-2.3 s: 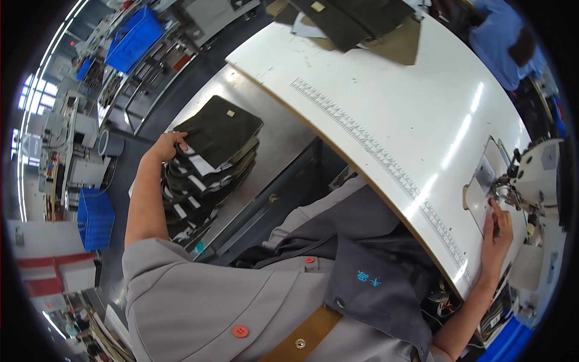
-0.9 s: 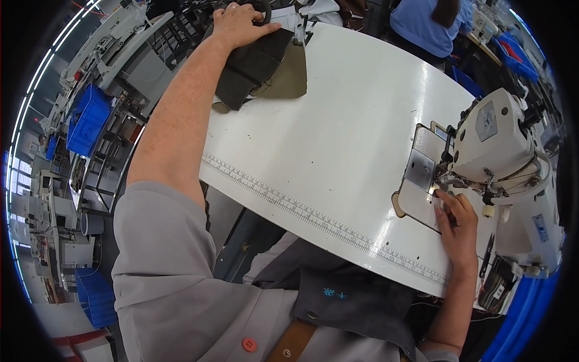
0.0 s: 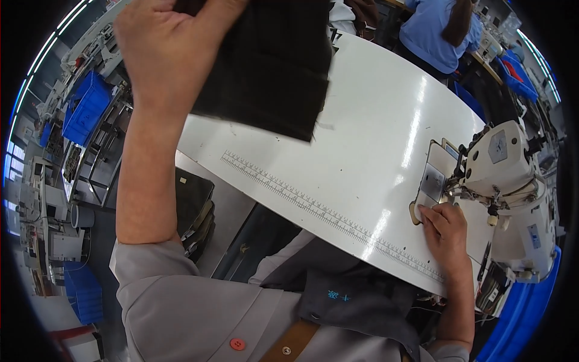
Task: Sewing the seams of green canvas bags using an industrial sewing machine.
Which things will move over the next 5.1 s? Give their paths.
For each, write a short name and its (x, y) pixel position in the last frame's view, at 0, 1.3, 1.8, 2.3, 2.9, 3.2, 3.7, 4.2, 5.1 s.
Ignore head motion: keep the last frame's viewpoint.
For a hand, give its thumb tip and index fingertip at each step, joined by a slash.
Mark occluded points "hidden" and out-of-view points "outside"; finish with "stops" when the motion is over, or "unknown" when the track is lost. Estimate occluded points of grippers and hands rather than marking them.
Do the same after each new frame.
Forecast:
dark green canvas bag with handles: (262, 63) (358, 198) (355, 199) (353, 203) (353, 203) (355, 204) (358, 205) (352, 204) (368, 195)
left hand: outside/(220, 6) (405, 238)/(420, 203) (410, 216)/(412, 202) (408, 217)/(410, 210) (408, 213)/(410, 208) (409, 214)/(414, 207) (412, 210)/(421, 206) (401, 229)/(417, 215) (422, 210)/(428, 192)
right hand: (426, 219)/(423, 209) (418, 239)/(420, 226) (426, 226)/(430, 214) (424, 228)/(426, 215) (423, 228)/(425, 213) (426, 232)/(428, 219) (424, 232)/(429, 225) (435, 229)/(438, 218) (431, 223)/(436, 203)

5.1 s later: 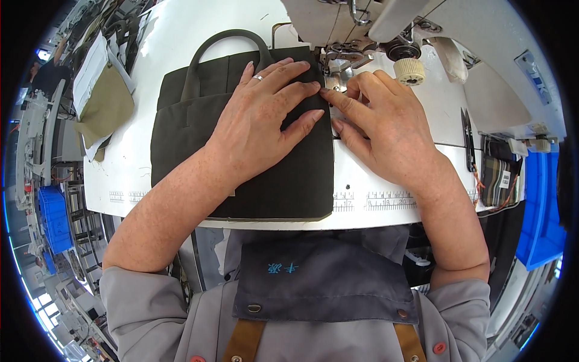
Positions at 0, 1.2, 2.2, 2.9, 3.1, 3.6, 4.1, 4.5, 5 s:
dark green canvas bag with handles: (242, 138) (246, 120) (247, 117) (249, 115) (246, 108) (253, 105) (254, 107) (253, 107) (250, 104)
left hand: (314, 115)/(310, 88) (314, 96)/(313, 71) (315, 93)/(311, 67) (312, 92)/(309, 65) (309, 87)/(306, 59) (312, 145)/(307, 103) (315, 144)/(317, 85) (317, 144)/(317, 87) (313, 161)/(320, 101)
right hand: (342, 124)/(330, 95) (337, 114)/(336, 84) (404, 38)/(376, 43) (372, 57)/(355, 59) (366, 63)/(354, 69) (339, 114)/(332, 100) (330, 125)/(337, 110) (331, 128)/(337, 112) (345, 117)/(343, 106)

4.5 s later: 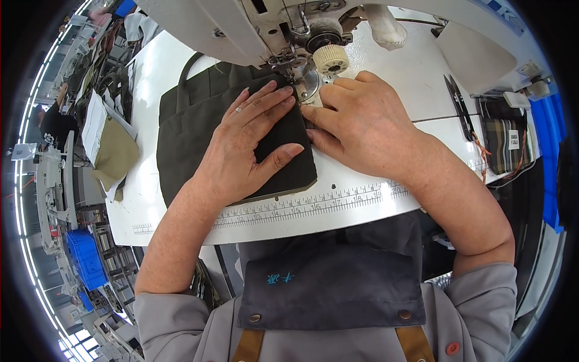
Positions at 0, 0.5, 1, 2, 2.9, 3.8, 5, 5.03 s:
dark green canvas bag with handles: (235, 131) (232, 129) (226, 116) (222, 108) stops
left hand: (300, 151)/(290, 97) (303, 168)/(296, 110) (299, 137)/(288, 93) (269, 132)/(272, 126) (279, 142)/(272, 136) (283, 142)/(282, 135) (287, 133)/(281, 137) (287, 134)/(281, 138)
right hand: (312, 132)/(315, 116) (322, 119)/(317, 109) (318, 114)/(308, 93) (312, 128)/(302, 111) (305, 125)/(305, 118) (305, 127)/(305, 115) (308, 130)/(301, 117) (309, 130)/(300, 116)

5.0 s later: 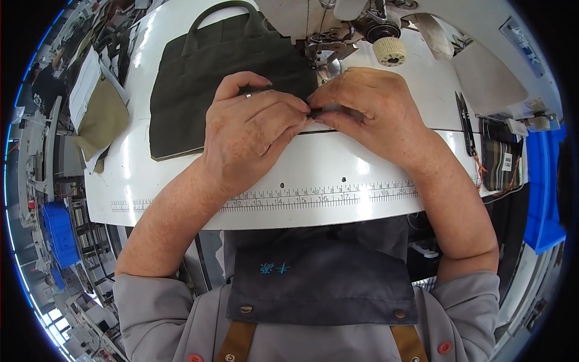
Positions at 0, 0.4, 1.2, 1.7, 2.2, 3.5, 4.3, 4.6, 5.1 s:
dark green canvas bag with handles: (233, 80) (233, 81) (233, 82) (233, 82) (231, 79) (219, 52) (230, 150) (231, 155) (238, 154)
left hand: (299, 119)/(294, 122) (296, 117)/(293, 122) (295, 121)/(286, 109) (291, 118)/(287, 114) (288, 130)/(303, 117) (271, 70)/(305, 67) (298, 114)/(306, 84) (300, 124)/(311, 85) (309, 113)/(312, 75)
right hand: (321, 118)/(317, 103) (325, 119)/(320, 106) (321, 116)/(327, 111) (318, 114)/(322, 106) (321, 123)/(324, 115) (329, 103)/(324, 78) (327, 100)/(326, 77) (326, 99)/(325, 79) (328, 97)/(328, 76)

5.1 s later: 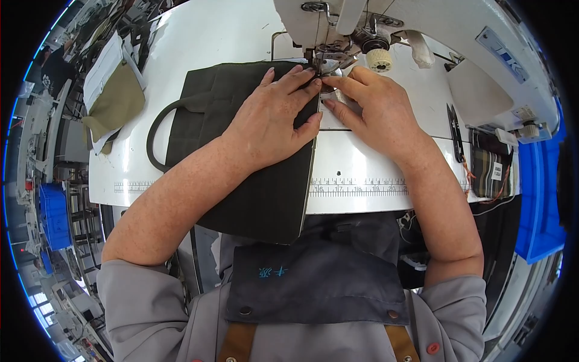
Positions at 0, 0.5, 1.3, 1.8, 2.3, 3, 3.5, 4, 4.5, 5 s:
dark green canvas bag with handles: (244, 148) (246, 149) (250, 154) (251, 156) (252, 162) (254, 165) (255, 157) (253, 155) (253, 121) (252, 76)
left hand: (312, 116)/(317, 82) (328, 152)/(321, 90) (274, 209)/(281, 197) (277, 229)/(295, 209) (274, 234)/(301, 215) (289, 233)/(303, 226) (246, 203)/(253, 184) (248, 217)/(265, 193) (241, 182)/(273, 163) (234, 126)/(273, 106)
right hand: (330, 103)/(331, 84) (336, 98)/(338, 88) (279, 229)/(277, 231) (278, 240)/(275, 241) (282, 242)/(278, 248) (308, 235)/(312, 225) (318, 226)/(313, 218) (322, 225)/(318, 222) (330, 188)/(329, 180) (327, 128)/(329, 120)

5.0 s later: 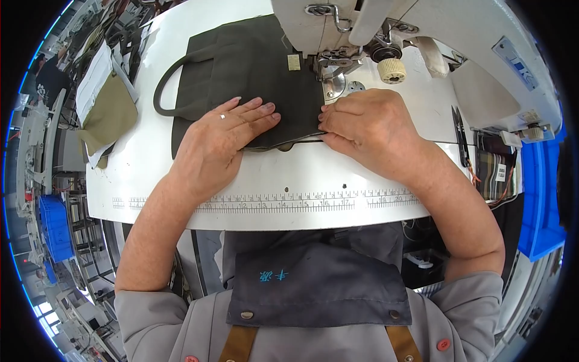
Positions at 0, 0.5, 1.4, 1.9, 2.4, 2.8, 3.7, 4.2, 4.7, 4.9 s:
dark green canvas bag with handles: (249, 83) (249, 64) (248, 61) (242, 53) (237, 54) (230, 82) (223, 103) (237, 155) (246, 146) (247, 146)
left hand: (232, 137)/(272, 114) (266, 106)/(300, 97) (283, 109)/(306, 103) (273, 89)/(306, 86) (283, 93)/(309, 83) (287, 113)/(310, 88) (293, 122)/(315, 82) (307, 143)/(319, 109) (310, 168)/(318, 121) (310, 194)/(320, 145)
right hand: (330, 136)/(332, 128) (321, 115)/(327, 106) (335, 116)/(332, 101) (334, 108)/(331, 93) (342, 107)/(331, 90) (338, 106)/(333, 95) (338, 105)/(333, 90) (338, 103)/(328, 90) (347, 115)/(335, 107) (353, 136)/(333, 134)

